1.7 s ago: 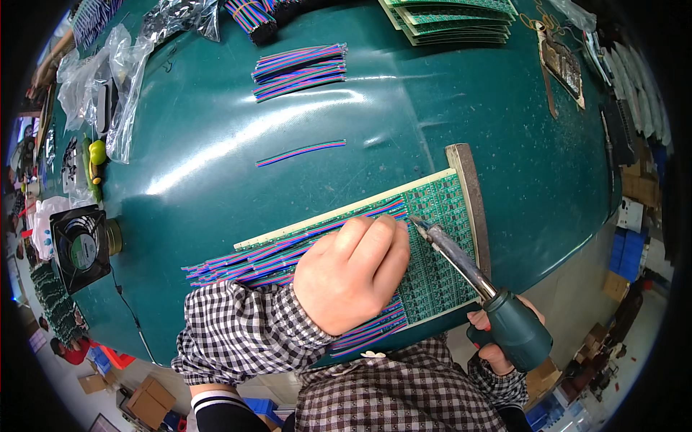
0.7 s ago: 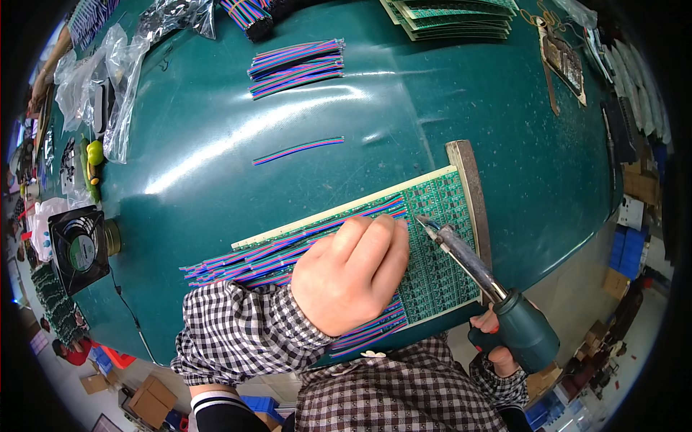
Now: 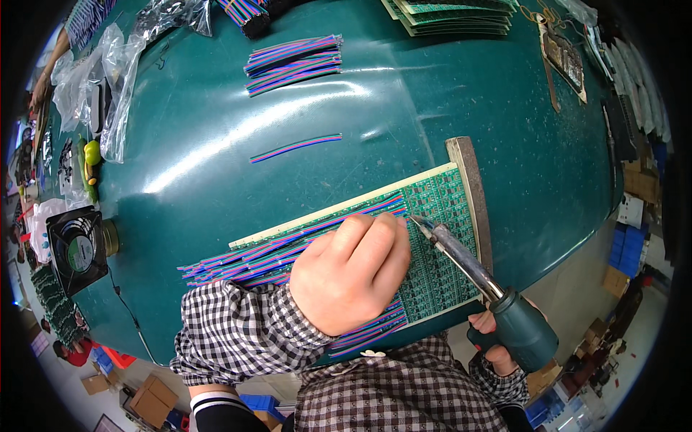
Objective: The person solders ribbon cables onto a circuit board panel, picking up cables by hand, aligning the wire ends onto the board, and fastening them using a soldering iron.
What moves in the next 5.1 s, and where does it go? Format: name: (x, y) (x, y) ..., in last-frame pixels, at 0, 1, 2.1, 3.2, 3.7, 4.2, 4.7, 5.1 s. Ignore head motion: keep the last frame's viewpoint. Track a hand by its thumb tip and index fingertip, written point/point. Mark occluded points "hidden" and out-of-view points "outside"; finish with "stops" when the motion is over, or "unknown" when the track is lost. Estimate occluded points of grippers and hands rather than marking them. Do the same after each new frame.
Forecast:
green soldering iron gun: (506, 305) (509, 309) (509, 310) (506, 312) (507, 308) (552, 266) (556, 256) (560, 265)
multicolored ribbon cable: hidden hidden hidden hidden hidden hidden (326, 96) (299, 100)
left hand: (382, 258)/(401, 224) (382, 256)/(401, 223) (382, 255)/(396, 226) (380, 258)/(399, 224) (381, 256)/(397, 224) (335, 218)/(364, 186) (306, 104)/(305, 94) (263, 75)/(278, 57)
right hand: (485, 353)/(474, 321) (483, 360)/(476, 322) (478, 363)/(479, 319) (479, 361)/(476, 321) (481, 363)/(475, 325) (566, 299)/(526, 263) (571, 286)/(533, 255) (574, 296)/(532, 262)

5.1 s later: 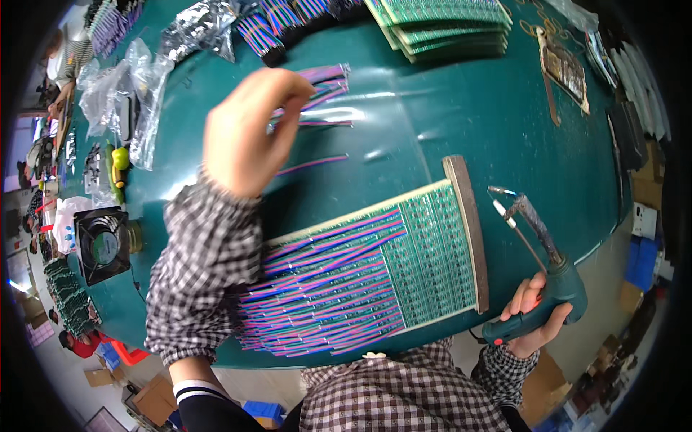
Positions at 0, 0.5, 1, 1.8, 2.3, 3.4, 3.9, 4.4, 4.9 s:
green soldering iron gun: (558, 279) (561, 288) (529, 315) (506, 317) stops
left hand: (289, 102)/(301, 88) (389, 275)/(407, 241) (389, 272)/(404, 242) stops
right hand: (571, 309)/(531, 275) (568, 331)/(535, 287) (515, 367)/(507, 305) (474, 363)/(478, 333) (476, 364)/(475, 335) (478, 366)/(486, 319) (480, 362)/(481, 329) (494, 363)/(484, 329) (478, 369)/(475, 336)

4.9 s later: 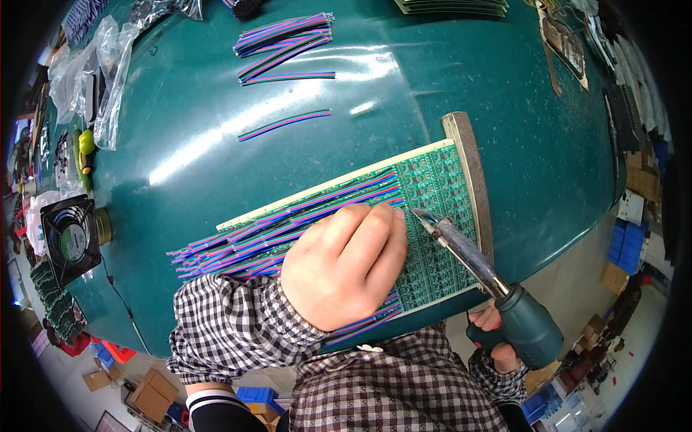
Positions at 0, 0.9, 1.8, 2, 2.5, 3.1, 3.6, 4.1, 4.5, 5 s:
right hand: (485, 356)/(476, 317) (488, 352)/(479, 311) (485, 357)/(476, 320) (485, 356)/(473, 322) (470, 370)/(493, 290) (484, 359)/(473, 315) (501, 361)/(487, 291) (485, 351)/(478, 322) (477, 368)/(486, 294) (478, 352)/(475, 321)

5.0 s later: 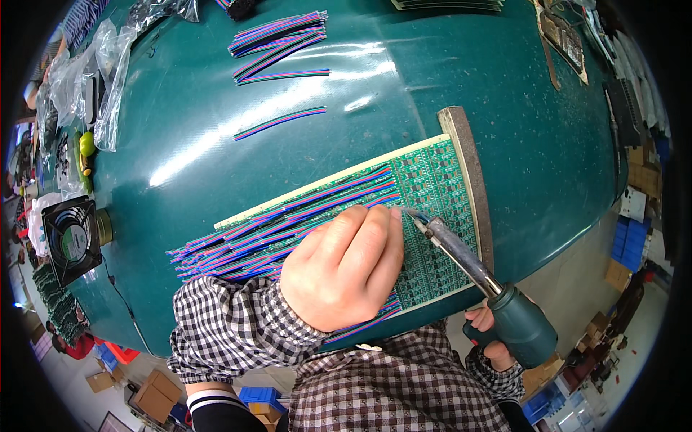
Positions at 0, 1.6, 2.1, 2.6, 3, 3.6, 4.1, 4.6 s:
green soldering iron gun: (505, 301) hidden (646, 200) (554, 236) (534, 261) (548, 253) (554, 238) (561, 207)
multicolored ribbon cable: (279, 120) (279, 120) (279, 120) (279, 120) (279, 120) (279, 120) (310, 181) (360, 277)

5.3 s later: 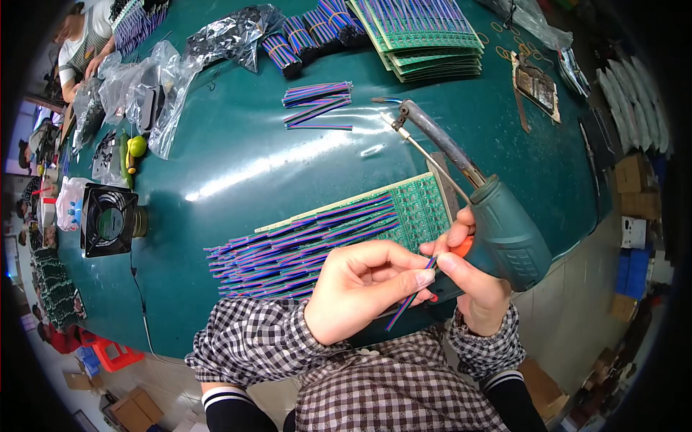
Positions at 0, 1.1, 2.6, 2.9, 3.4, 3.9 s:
green soldering iron gun: (492, 205) (491, 212) (498, 210) (520, 210) (530, 223) (535, 234)
multicolored ribbon cable: (412, 294) (408, 291) (407, 280) (302, 172) (300, 170) (312, 173)
left hand: (420, 280)/(424, 272) (416, 275)/(415, 261) (413, 266)/(412, 250) (287, 142)/(288, 129) (297, 177)/(302, 157) (301, 174)/(302, 165)
right hand: (436, 259)/(455, 204) (433, 265)/(451, 213) (455, 249)/(466, 208) (489, 246)/(496, 212) (504, 258)/(509, 225) (508, 266)/(513, 236)

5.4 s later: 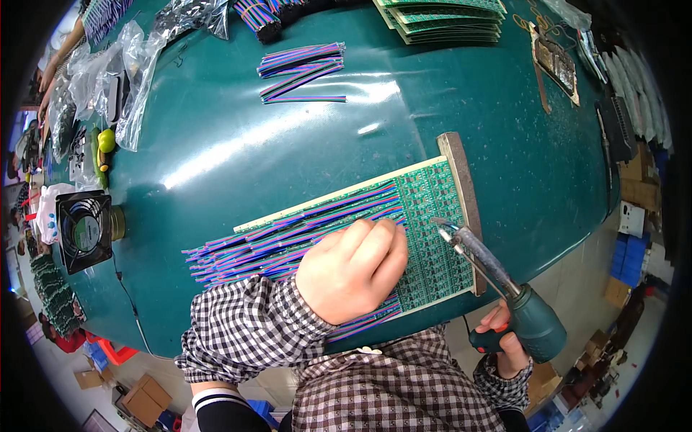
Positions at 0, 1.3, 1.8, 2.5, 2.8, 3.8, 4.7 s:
green soldering iron gun: (523, 300) (507, 299) (511, 302) (505, 303) (503, 303) (505, 306) (510, 307)
right hand: (503, 338)/(501, 300) (486, 337)/(488, 300) (489, 340)/(490, 296) (480, 340)/(490, 302) (476, 341)/(491, 300) (477, 342)/(494, 300) (483, 346)/(493, 306)

